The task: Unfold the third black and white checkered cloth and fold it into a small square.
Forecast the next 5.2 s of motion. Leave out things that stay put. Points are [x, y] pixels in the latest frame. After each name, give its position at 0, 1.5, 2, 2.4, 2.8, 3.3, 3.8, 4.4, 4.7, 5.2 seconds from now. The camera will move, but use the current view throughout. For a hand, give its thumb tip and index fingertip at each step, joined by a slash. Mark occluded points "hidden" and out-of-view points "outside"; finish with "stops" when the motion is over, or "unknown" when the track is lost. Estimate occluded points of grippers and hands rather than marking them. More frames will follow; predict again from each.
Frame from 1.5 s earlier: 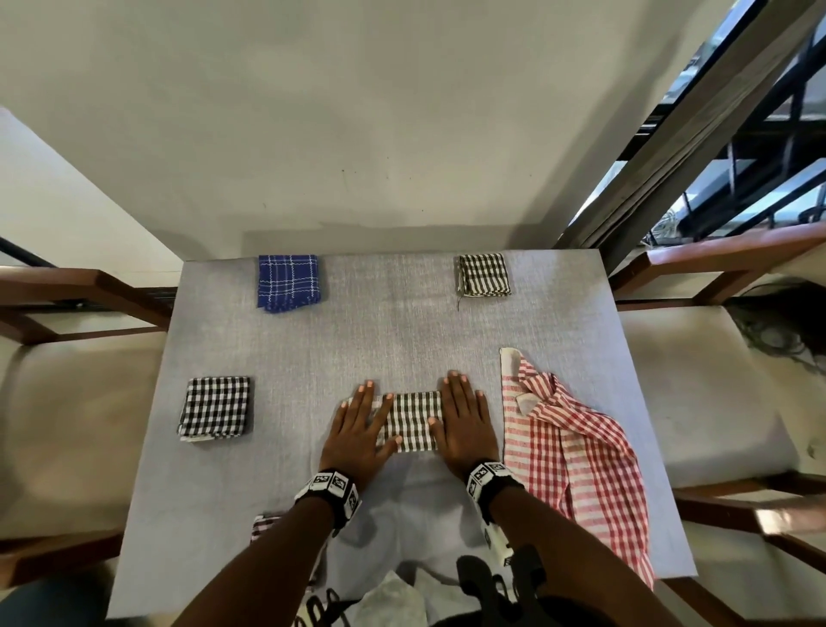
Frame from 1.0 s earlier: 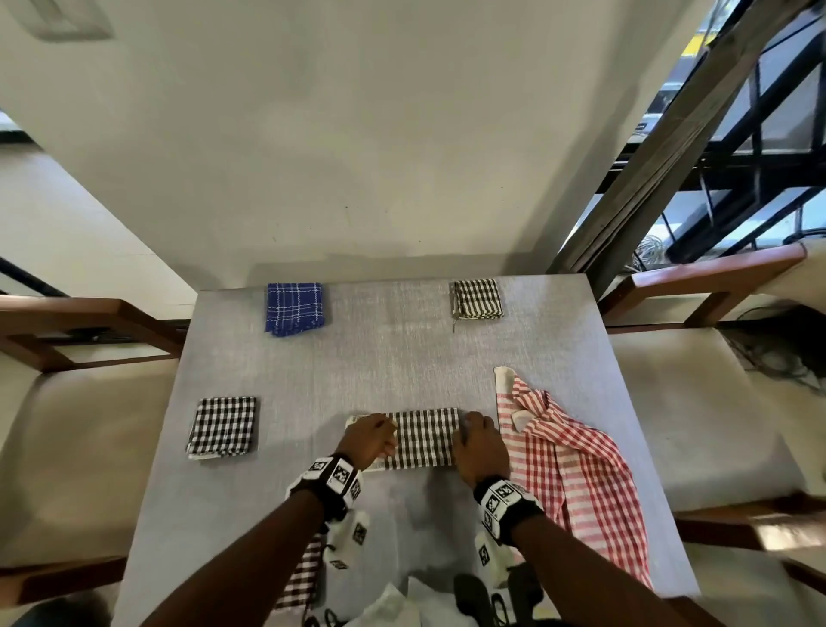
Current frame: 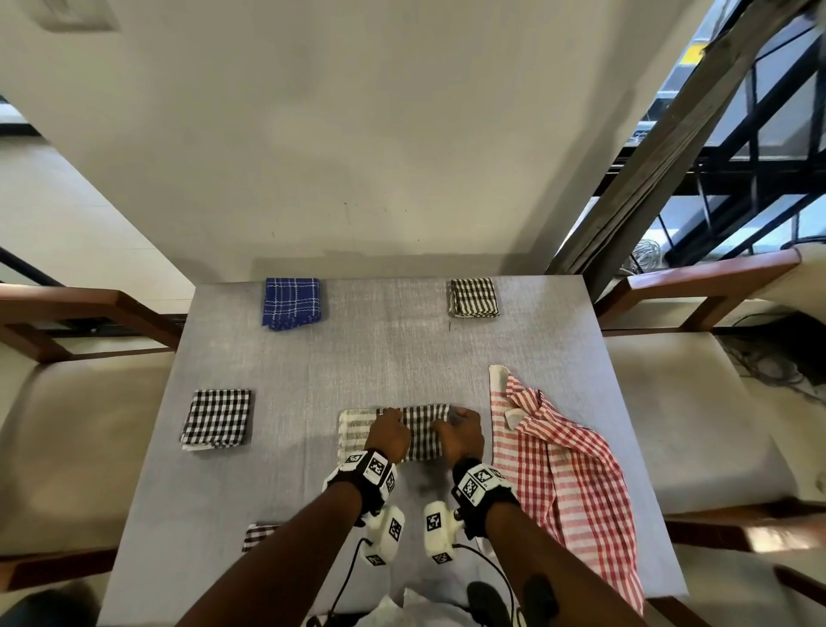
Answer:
black and white checkered cloth: [416, 433] [358, 423] [356, 429] [374, 433] [373, 435] [367, 435] [360, 434] stops
left hand: [399, 426]/[400, 423] [343, 421]/[340, 427] [330, 424]/[331, 424] [364, 436]/[369, 409] [364, 437]/[376, 406] [363, 448]/[368, 412] [363, 453]/[354, 412] [364, 461]/[353, 416] [365, 460]/[352, 416] [335, 422]/[321, 402]
right hand: [439, 421]/[450, 411] [349, 466]/[347, 442] [346, 463]/[347, 424] [382, 434]/[388, 405] [375, 469]/[388, 444] [360, 440]/[371, 404] [363, 445]/[373, 409] [366, 449]/[375, 412] [365, 447]/[374, 410] [393, 432]/[398, 426]

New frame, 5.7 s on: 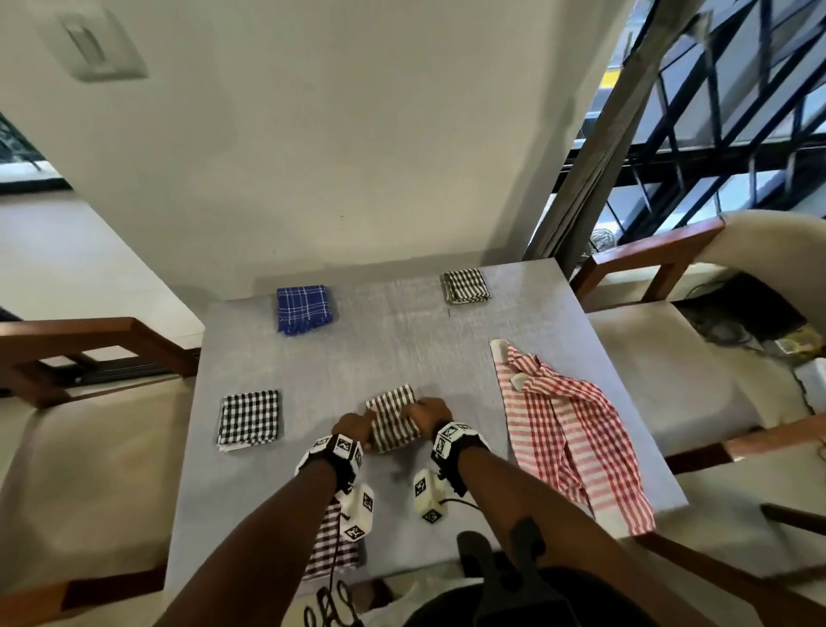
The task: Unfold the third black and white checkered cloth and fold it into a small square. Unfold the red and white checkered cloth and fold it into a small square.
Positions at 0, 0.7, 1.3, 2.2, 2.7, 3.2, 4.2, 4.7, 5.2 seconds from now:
black and white checkered cloth: [392, 418] [569, 340] [575, 357] [584, 362] stops
red and white checkered cloth: [568, 433] [568, 433] [568, 433] [547, 447] [561, 455] [466, 442] [452, 284] [441, 401] [447, 424]
left hand: [375, 411]/[368, 429] [555, 341]/[547, 346] [562, 362]/[549, 370] [513, 400]/[515, 369] [511, 389]/[496, 388] [433, 366]/[419, 367] [330, 302]/[327, 297] [368, 487]/[362, 493] [368, 509]/[360, 513]
right hand: [399, 415]/[402, 419] [584, 342]/[581, 348] [594, 356]/[600, 352] [545, 412]/[534, 381] [527, 386]/[541, 382] [486, 364]/[524, 374] [581, 251]/[570, 239] [556, 449]/[543, 440] [570, 473]/[566, 470]

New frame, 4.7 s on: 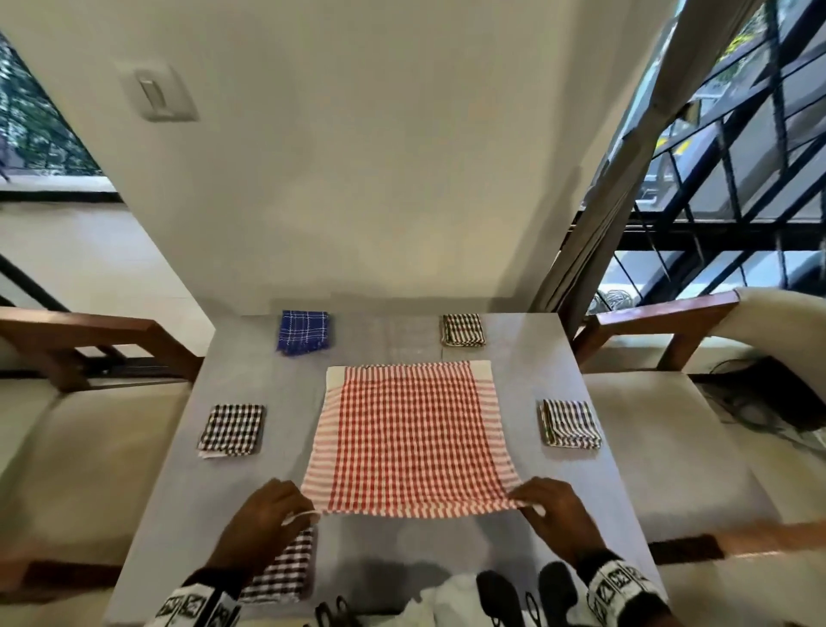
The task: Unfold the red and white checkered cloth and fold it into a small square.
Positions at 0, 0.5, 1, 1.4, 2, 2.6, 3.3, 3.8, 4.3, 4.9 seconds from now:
red and white checkered cloth: [410, 440] [415, 465] [415, 442] [410, 442] [408, 434] stops
left hand: [315, 514]/[311, 519] [316, 538]/[308, 540] [312, 417]/[314, 414] [317, 402]/[313, 402] [341, 383]/[332, 374] [385, 475]/[364, 447] [403, 455]/[395, 426] [360, 448]/[342, 425] [393, 424]/[384, 401] [401, 416]/[393, 389]
right hand: [520, 509]/[508, 497] [534, 538]/[529, 534] [520, 417]/[519, 415] [492, 384]/[497, 387] [466, 373]/[473, 367] [449, 470]/[460, 437] [407, 459]/[411, 431] [460, 426]/[470, 401] [402, 423]/[403, 393] [403, 421]/[403, 391]

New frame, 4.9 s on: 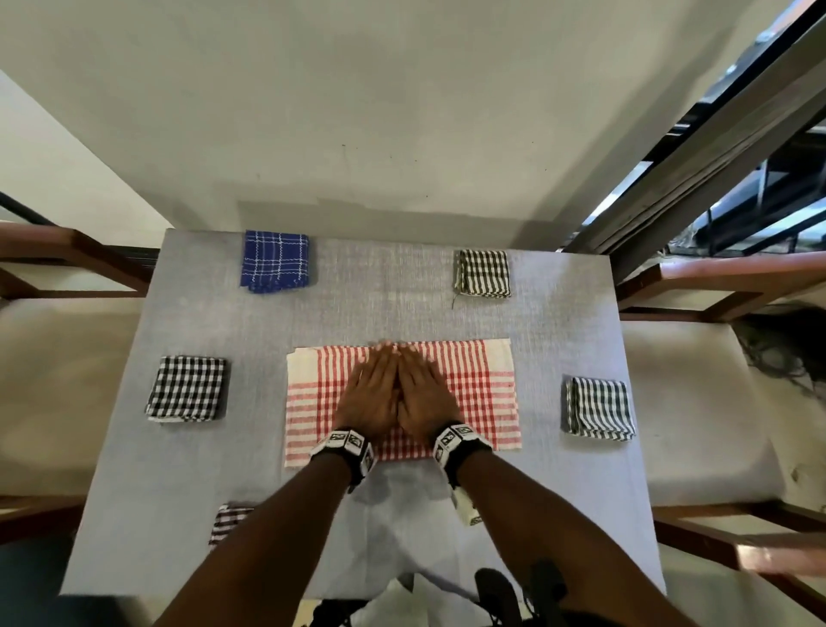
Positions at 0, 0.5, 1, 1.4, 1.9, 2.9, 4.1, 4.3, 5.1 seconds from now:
red and white checkered cloth: [401, 399] [401, 399] [401, 397] [421, 407] [431, 424] [393, 422] [371, 425] [383, 421] [383, 421]
left hand: [396, 387]/[388, 351] [336, 379]/[303, 353] [414, 424]/[415, 385] [468, 377]/[485, 351] [519, 376]/[527, 372] [373, 362]/[385, 361] [356, 413]/[360, 394] [372, 418]/[374, 393] [370, 406]/[358, 366]
right hand: [398, 392]/[400, 353] [470, 375]/[483, 339] [500, 437]/[521, 426] [507, 437]/[509, 440] [542, 440]/[546, 442] [396, 481]/[399, 467] [378, 416]/[384, 397] [374, 411]/[382, 379] [395, 398]/[408, 359]

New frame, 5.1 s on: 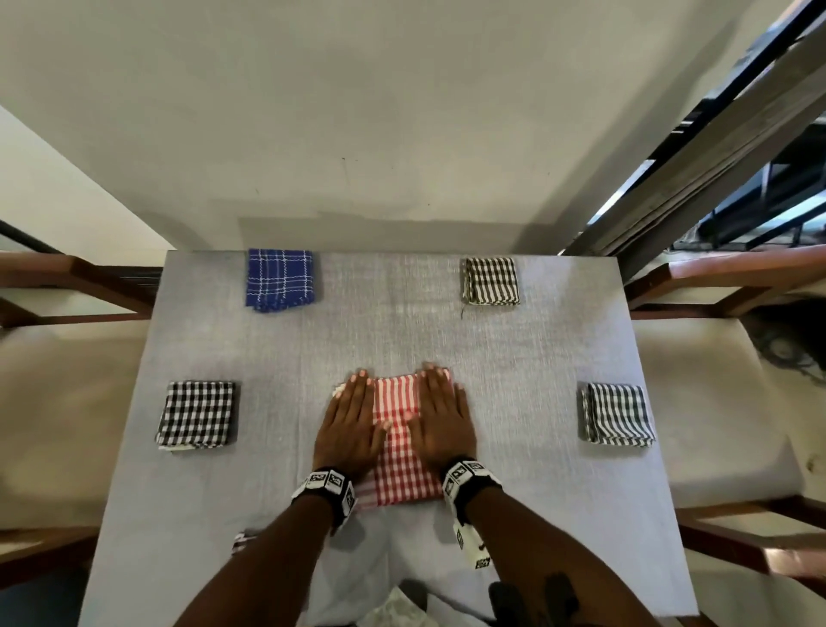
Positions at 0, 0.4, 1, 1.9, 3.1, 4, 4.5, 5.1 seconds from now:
red and white checkered cloth: [398, 437] [398, 437] [398, 437] [398, 437] [401, 456] [445, 443] [449, 466] [452, 471]
left hand: [385, 424]/[370, 383] [386, 432]/[381, 399] [385, 441]/[372, 406] [399, 515]/[390, 473] [443, 413]/[465, 400] [391, 409]/[390, 401] [403, 515]/[411, 504] [428, 491]/[434, 456]
right hand: [409, 415]/[420, 374] [394, 428]/[400, 387] [418, 431]/[428, 391] [411, 518]/[406, 469] [450, 476]/[459, 462] [496, 385]/[492, 385] [519, 481]/[516, 473] [472, 487]/[468, 452]

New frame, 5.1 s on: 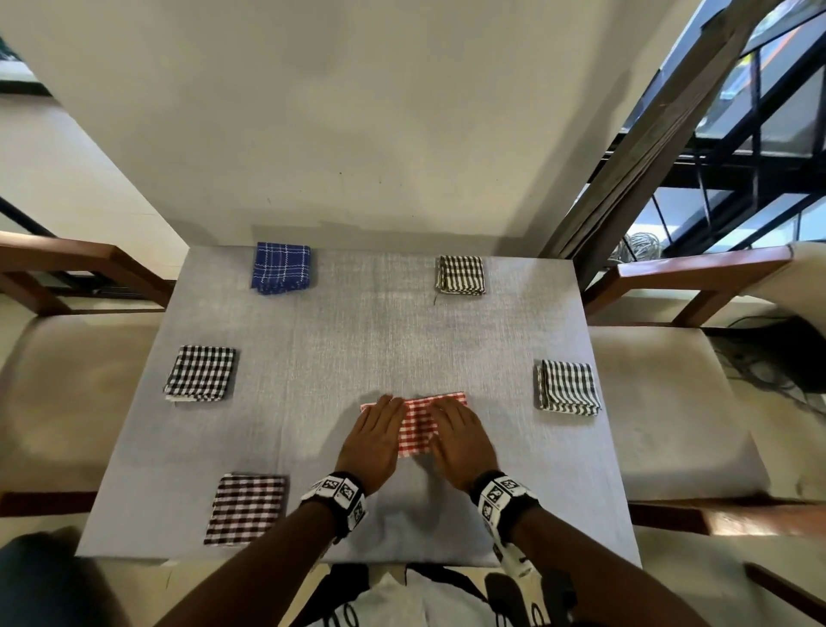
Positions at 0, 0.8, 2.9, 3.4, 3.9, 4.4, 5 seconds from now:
red and white checkered cloth: [416, 424] [418, 427] [422, 422] [429, 422] [415, 424] [367, 416] [372, 412]
left hand: [393, 439]/[401, 411] [407, 458]/[404, 425] [414, 412]/[424, 418] [416, 403]/[419, 402] [419, 407]/[421, 408] [366, 416]/[370, 415] [358, 407]/[358, 407]
right hand: [432, 436]/[431, 408] [431, 454]/[438, 414] [458, 411]/[470, 405] [458, 410]/[465, 404] [434, 399]/[433, 401] [367, 406]/[370, 404] [361, 427]/[365, 407]

